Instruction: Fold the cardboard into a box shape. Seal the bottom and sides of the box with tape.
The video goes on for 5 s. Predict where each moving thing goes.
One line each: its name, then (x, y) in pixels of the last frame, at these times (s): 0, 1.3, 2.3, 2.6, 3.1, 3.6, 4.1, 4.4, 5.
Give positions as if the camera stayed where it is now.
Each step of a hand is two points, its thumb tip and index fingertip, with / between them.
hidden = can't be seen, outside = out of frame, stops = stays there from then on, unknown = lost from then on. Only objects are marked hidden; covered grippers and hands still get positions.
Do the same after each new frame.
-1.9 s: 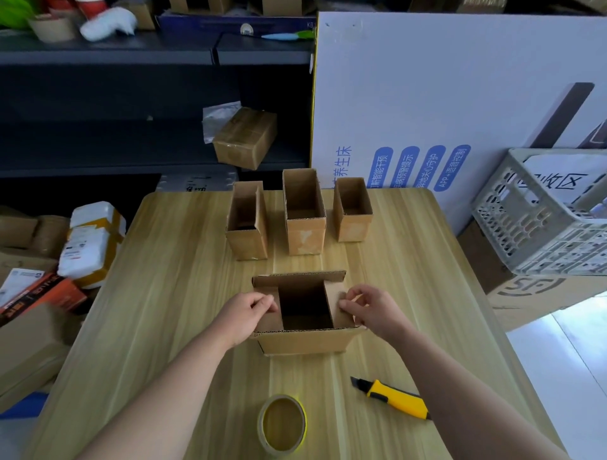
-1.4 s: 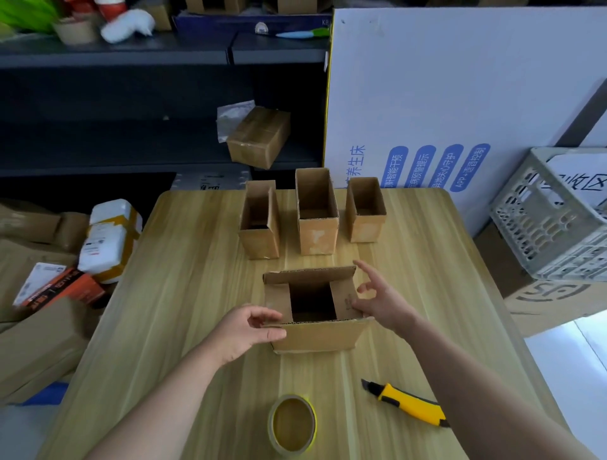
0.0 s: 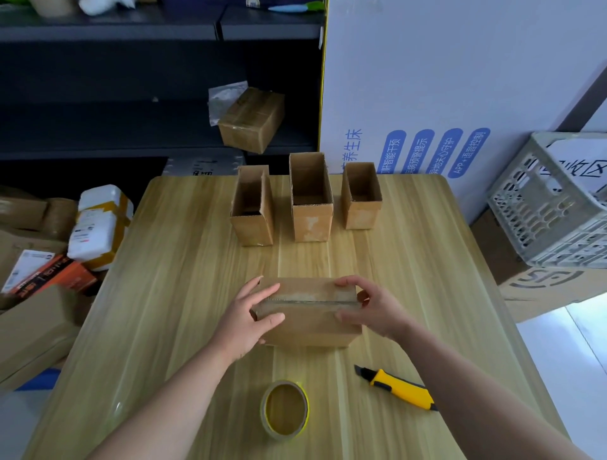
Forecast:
brown cardboard box with flaps: (308, 312) (303, 320) (304, 335) stops
yellow tape roll: (285, 409) (285, 409) (296, 296) (308, 302) (313, 308) (316, 305) (310, 303) (312, 302) (321, 276)
left hand: (285, 317)/(281, 282) (286, 370)/(266, 363) (276, 294)/(272, 281) (278, 275)/(284, 287) (307, 304)/(308, 277) (288, 278)/(291, 282) (273, 271)/(275, 277) (280, 273)/(282, 277) (299, 286)/(304, 287)
right hand: (335, 319)/(335, 284) (329, 307)/(314, 287) (324, 304)/(312, 300) (321, 315)/(312, 295) (324, 313)/(313, 286) (330, 296)/(314, 290) (322, 294)/(308, 292) (336, 274)/(312, 302) (316, 293)/(308, 291)

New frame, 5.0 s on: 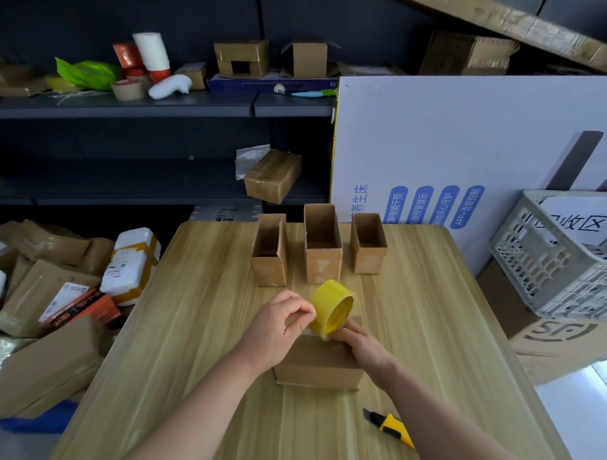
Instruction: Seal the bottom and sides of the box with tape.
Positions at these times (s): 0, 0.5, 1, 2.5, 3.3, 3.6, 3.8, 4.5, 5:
brown cardboard box with flaps: (319, 355) (319, 355) (319, 355) (319, 355) (319, 355) (317, 363) (323, 364) (336, 352) (335, 348)
yellow tape roll: (331, 308) (330, 317) (325, 319) (343, 331) (341, 333) (340, 332) (344, 331) (396, 341) (386, 352)
left hand: (312, 316)/(316, 317) (297, 342)/(299, 323) (295, 332)/(298, 333) (266, 341)/(272, 345) (275, 370)/(265, 331) (315, 381)/(301, 313) (313, 381)/(304, 316) (311, 384)/(306, 317) (310, 377)/(305, 312)
right hand: (326, 326)/(319, 325) (328, 326)/(326, 332) (329, 325)/(328, 330) (353, 320)/(350, 319) (351, 322)/(347, 320) (347, 322)/(347, 320) (344, 326)/(355, 318) (398, 348)/(396, 326) (387, 356)/(387, 340)

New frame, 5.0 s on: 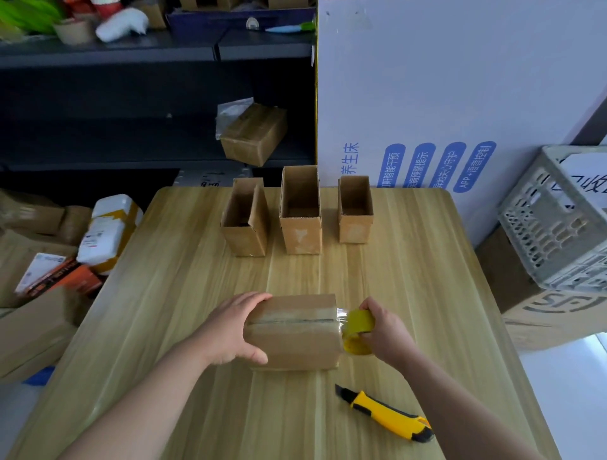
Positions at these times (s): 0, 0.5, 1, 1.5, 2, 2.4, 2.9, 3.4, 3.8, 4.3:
brown cardboard box with flaps: (292, 332) (280, 306) (272, 309) (271, 305) (276, 300) stops
yellow tape roll: (358, 331) (320, 356) (313, 368) (309, 393) (311, 387) (298, 386) (289, 387) (279, 392) (271, 387) hidden
yellow and black utility knife: (389, 415) (389, 415) (389, 415) (389, 415) (389, 415) (372, 410) (338, 351) (336, 358) (340, 380) (358, 391)
left hand: (269, 359)/(270, 289) (295, 306)/(262, 271) (287, 347)/(282, 287) (272, 347)/(262, 309) (298, 353)/(294, 358) (293, 347)/(289, 354) (286, 344)/(287, 354) (282, 343)/(281, 345) (279, 337)/(276, 347) (256, 372)/(251, 379)
right hand: (360, 336)/(361, 319) (313, 358)/(331, 346) (302, 382)/(323, 357) (299, 415)/(319, 395) (309, 409)/(314, 388) (383, 418)/(376, 398) (334, 351)/(327, 336) (335, 353)/(335, 351) (350, 382)/(338, 356) (279, 339)/(277, 311)

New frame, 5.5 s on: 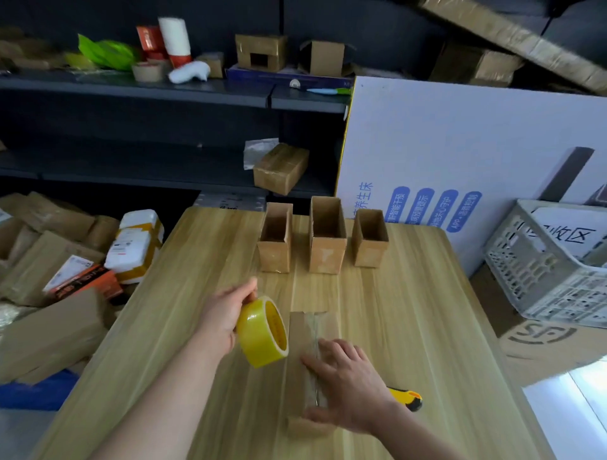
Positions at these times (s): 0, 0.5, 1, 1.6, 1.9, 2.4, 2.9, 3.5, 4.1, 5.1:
brown cardboard box with flaps: (311, 370) (312, 374) (312, 374) (312, 374) (312, 374) (312, 374) (312, 374) (319, 370) (315, 356) (326, 320)
yellow tape roll: (263, 331) (330, 317) (370, 308) (355, 312) (354, 316) (353, 319) (352, 322) (351, 328) (346, 368) (344, 379)
left hand: (258, 280)/(256, 293) (298, 280)/(303, 288) (292, 294)/(290, 291) (287, 306)/(285, 310) (286, 310)/(284, 314) (285, 311)/(285, 314) (288, 310)/(287, 316) (283, 323)/(276, 308) (312, 324)/(296, 298) (335, 365)/(329, 360)
right hand: (305, 413)/(302, 352) (338, 346)/(337, 318) (375, 313)/(369, 299) (354, 316)/(357, 300) (353, 318)/(356, 303) (352, 320)/(356, 306) (352, 322)/(356, 308) (349, 328)/(355, 314) (340, 375)/(360, 367) (335, 395)/(349, 383)

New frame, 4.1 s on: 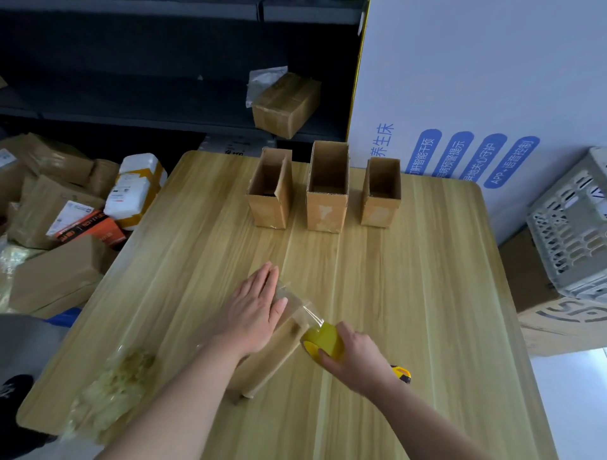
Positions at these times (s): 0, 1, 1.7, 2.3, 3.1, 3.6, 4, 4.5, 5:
brown cardboard box with flaps: (267, 341) (245, 324) (245, 324) (245, 324) (245, 324) (246, 322) (245, 353) (258, 342) (255, 346)
yellow tape roll: (322, 343) (320, 354) (303, 362) (298, 367) (259, 360) (254, 309) (255, 326) (237, 344) (220, 327)
yellow and black utility knife: (398, 374) (398, 374) (366, 340) (350, 344) (315, 368) stops
left hand: (284, 297)/(275, 264) (312, 338)/(308, 331) (305, 333)/(303, 334) (305, 332)/(302, 335) (282, 312)/(276, 320) (272, 273)/(260, 280) (259, 292)/(255, 296) (247, 296)/(258, 296) (241, 284)/(235, 297)
right hand: (314, 351)/(339, 343) (306, 370)/(325, 358) (368, 348)/(371, 348) (356, 334)/(357, 339) (313, 316)/(318, 287) (306, 307)/(329, 283) (311, 287)/(305, 292) (303, 284)/(298, 287) (303, 281)/(307, 281)

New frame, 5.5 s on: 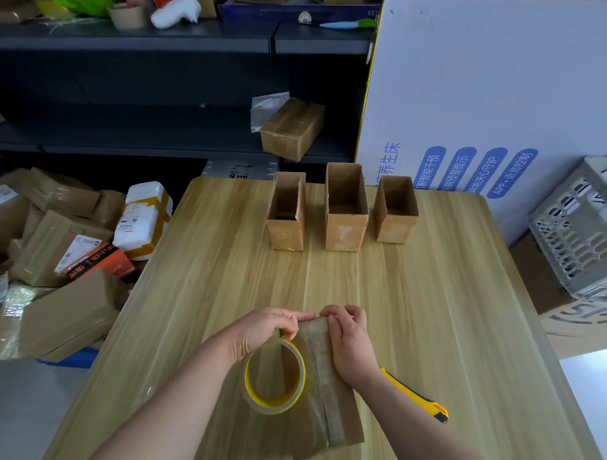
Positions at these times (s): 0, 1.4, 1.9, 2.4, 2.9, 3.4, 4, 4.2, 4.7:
brown cardboard box with flaps: (322, 384) (317, 382) (304, 360) (301, 368) (298, 403) stops
yellow tape roll: (273, 376) (271, 379) (259, 392) (257, 409) (334, 410) (383, 458) (362, 435) stops
left hand: (298, 331)/(288, 337) (281, 336)/(298, 334) (255, 342)/(245, 350) (242, 362)/(243, 372) (300, 384)/(308, 385) (265, 445)/(260, 440) (259, 420)/(257, 418) (261, 422)/(259, 419) (261, 426)/(262, 426)
right hand: (331, 315)/(319, 314) (335, 313)/(323, 313) (343, 296)/(333, 295) (332, 319)/(333, 303) (338, 452)/(343, 429) (364, 448)/(404, 448) (339, 418)/(383, 424) stops

